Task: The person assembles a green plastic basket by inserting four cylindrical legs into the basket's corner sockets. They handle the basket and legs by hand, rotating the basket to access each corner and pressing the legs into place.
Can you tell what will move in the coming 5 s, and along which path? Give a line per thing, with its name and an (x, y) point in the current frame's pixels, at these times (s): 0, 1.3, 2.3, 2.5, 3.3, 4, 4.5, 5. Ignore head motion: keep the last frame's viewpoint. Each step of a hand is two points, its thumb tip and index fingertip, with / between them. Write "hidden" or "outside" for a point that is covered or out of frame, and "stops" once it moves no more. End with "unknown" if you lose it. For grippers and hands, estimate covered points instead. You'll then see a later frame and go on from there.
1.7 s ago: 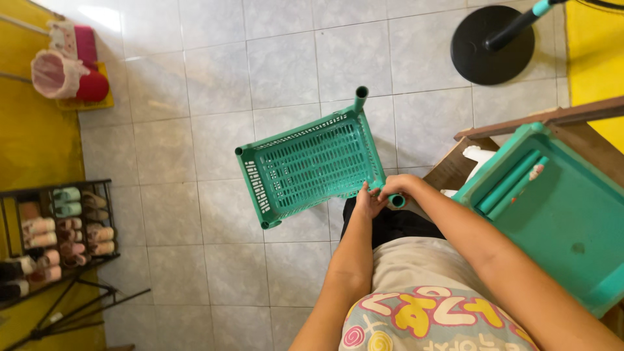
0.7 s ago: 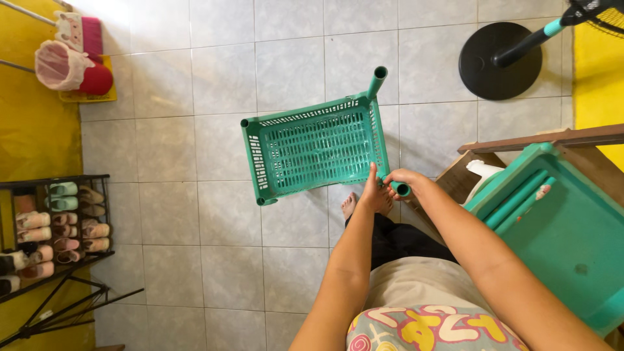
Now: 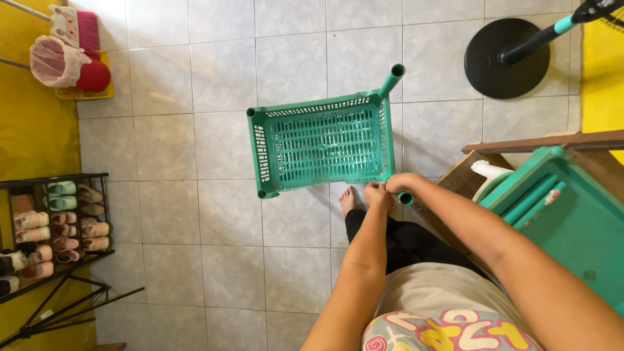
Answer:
green plastic basket: (322, 145) (333, 149) (333, 149) (333, 149) (339, 150) (337, 149) (333, 153) (340, 122)
green tube leg with colorful stickers: (401, 197) (549, 227) stops
plain green tube leg: (391, 81) (408, 88) (408, 88) (408, 88) (409, 92) (403, 93) (411, 115) (412, 167)
left hand: (387, 172)/(379, 176) (580, 234)/(569, 228) (457, 180)/(458, 182) (408, 165)/(409, 165) (376, 185)/(373, 191) (384, 177)/(394, 177) (349, 185)/(364, 184) (312, 170)/(316, 171)
right hand: (384, 189)/(389, 192) (559, 228)/(562, 225) (467, 184)/(472, 176) (418, 166)/(420, 158) (399, 168)/(402, 155) (408, 116)/(417, 93) (414, 120)/(419, 115) (412, 173)/(420, 172)

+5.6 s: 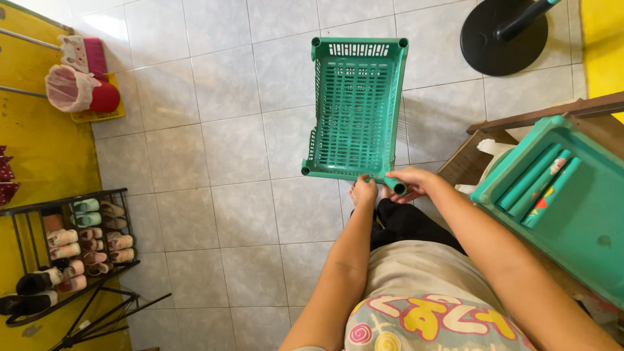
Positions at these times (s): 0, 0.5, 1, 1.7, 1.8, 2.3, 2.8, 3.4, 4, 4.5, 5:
green plastic basket: (356, 110) (355, 114) (356, 111) (367, 113) (367, 113) (367, 113) (367, 113) (367, 113) (367, 113) (347, 124) (334, 139)
green plastic rack with posts: hidden hidden hidden hidden hidden (448, 143) (448, 143) hidden hidden hidden (328, 196)
plain green tube leg: (393, 184) (396, 195) (401, 190) (426, 168) (442, 170) (573, 221) (565, 219) (578, 225) (578, 225) hidden hidden
left hand: (374, 176)/(367, 171) (380, 185)/(381, 184) (379, 184)/(380, 185) (417, 158)/(420, 160) (442, 162)/(444, 163) (586, 236)/(567, 228) (587, 234)/(563, 223) (418, 198)/(416, 197) (378, 202)/(370, 195) (370, 190)/(364, 180) (363, 192)/(360, 183)
right hand: (387, 174)/(389, 186) (379, 196)/(380, 198) (383, 192)/(387, 194) (421, 169)/(431, 165) (442, 171)/(450, 167) (579, 227)/(593, 227) (587, 224)/(610, 221) (438, 184)/(438, 180) (392, 192)/(397, 179) (379, 189)/(380, 176) (365, 194)/(370, 185)

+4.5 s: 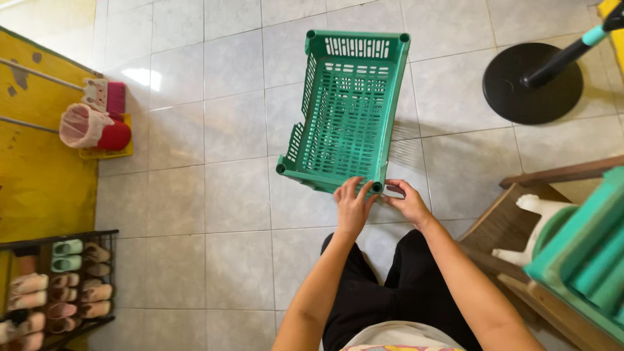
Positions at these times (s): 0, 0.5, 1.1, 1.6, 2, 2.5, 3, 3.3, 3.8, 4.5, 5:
green plastic basket: (345, 112) (330, 133) (338, 134) (340, 139) (343, 137) (340, 140) (341, 138) (344, 139) (348, 144) (351, 144) (380, 154)
green plastic rack with posts: hidden (318, 203) (335, 211) (336, 209) (339, 211) (326, 210) (334, 208) (334, 208) (342, 210) (350, 215) (358, 219)
left hand: (373, 196)/(365, 182) (364, 202)/(359, 191) (382, 197)/(381, 182) (389, 193)/(383, 177) (395, 195)/(388, 178) (382, 202)/(378, 191) (401, 190)/(397, 182) (401, 193)/(397, 184) (382, 203)/(379, 191) (335, 208)/(327, 207) (348, 205)/(333, 199)
right hand: (384, 198)/(386, 183) (366, 202)/(374, 191) (373, 200)/(383, 195) (374, 191)/(377, 184) (376, 194)/(381, 186) (379, 187)/(391, 178) (381, 173)/(399, 164) (391, 170)/(405, 165) (396, 201)/(395, 181) (392, 201)/(404, 188) (343, 214)/(354, 203)

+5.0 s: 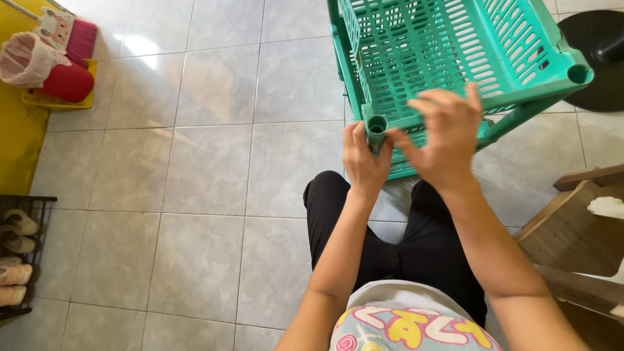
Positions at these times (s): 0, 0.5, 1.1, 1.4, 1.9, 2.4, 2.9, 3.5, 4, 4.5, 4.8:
green plastic basket: (453, 54) (446, 51) (396, 48) (385, 47) (383, 51) (384, 50) (405, 45) (458, 63) (447, 68) (444, 56) (447, 53)
green plastic rack with posts: (409, 151) (406, 156) (382, 143) (364, 143) (366, 146) (370, 143) (384, 140) (369, 111) (360, 104) (362, 98) (361, 98)
green tube leg with worn sticker: hidden hidden hidden hidden hidden hidden hidden (315, 34) (314, 41) (311, 34) (306, 25)
left hand: (390, 134)/(369, 122) (396, 131)/(378, 123) (329, 137)/(307, 140) (446, 139)/(430, 121) (443, 148)/(438, 134) (421, 149)/(410, 136) (325, 118)/(321, 116) (413, 159)/(398, 134) (439, 142)/(444, 112) (449, 127)/(445, 97) (453, 135)/(450, 95)
right hand: (395, 130)/(421, 109) (367, 117)/(405, 116) (471, 104)/(517, 64) (429, 113)/(449, 90) (458, 75)/(464, 57) (442, 104)/(457, 87) (474, 107)/(499, 93) (439, 164)/(452, 153) (409, 164)/(419, 150) (404, 164)/(417, 158) (395, 165)/(413, 154)

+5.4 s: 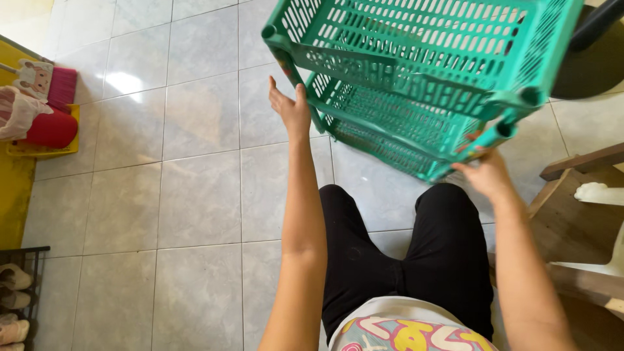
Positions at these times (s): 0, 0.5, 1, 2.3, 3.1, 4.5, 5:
green plastic basket: (424, 49) (464, 55) (457, 82) (438, 70) (437, 65) (433, 54) (447, 43)
green plastic rack with posts: (390, 127) (441, 144) (463, 150) (467, 129) (394, 135) (499, 30) (499, 30)
green tube leg with worn sticker: (289, 68) (349, 151) hidden hidden (393, 183) (429, 101) (429, 101)
left hand: (300, 84)/(273, 77) (358, 144)/(349, 136) (397, 188)/(384, 171) (399, 174)/(376, 164) (406, 185)/(393, 186) (361, 85)/(347, 80) (350, 84)/(351, 76)
right hand: (454, 166)/(467, 143) (475, 155)/(489, 156) (367, 182)/(395, 172) (372, 152)/(397, 155) (399, 144)/(426, 150) (516, 80)/(546, 67) (498, 71)/(520, 57)

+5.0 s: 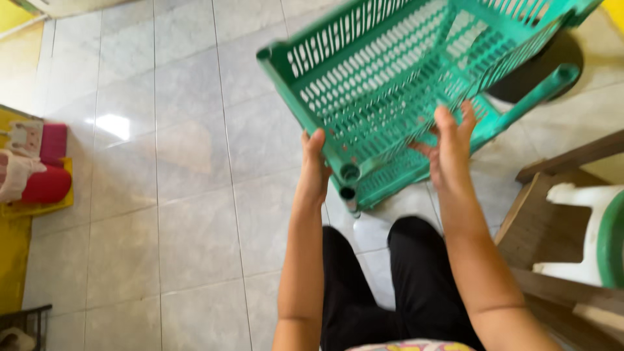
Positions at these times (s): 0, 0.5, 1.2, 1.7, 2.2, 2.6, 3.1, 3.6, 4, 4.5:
green plastic basket: (409, 78) (440, 83) outside outside outside outside outside outside hidden hidden
green plastic rack with posts: (409, 161) (409, 161) (409, 161) (409, 161) (409, 161) (409, 161) (409, 161) (409, 161) (409, 161) (390, 140)
green tube leg with worn sticker: (349, 200) (349, 200) (349, 200) (349, 200) (349, 200) (349, 200) (349, 200) (349, 200) (365, 216) (380, 197)
left hand: (318, 129)/(321, 120) (342, 119)/(350, 105) outside outside outside outside (455, 238)/(438, 224) (360, 229)/(356, 214) (350, 218)/(344, 199) (352, 222)/(348, 208)
right hand: (443, 107)/(463, 92) (493, 127)/(517, 110) outside outside outside outside (512, 233)/(489, 224) (381, 214)/(388, 195) (336, 212)/(339, 202) (335, 189)/(344, 199)

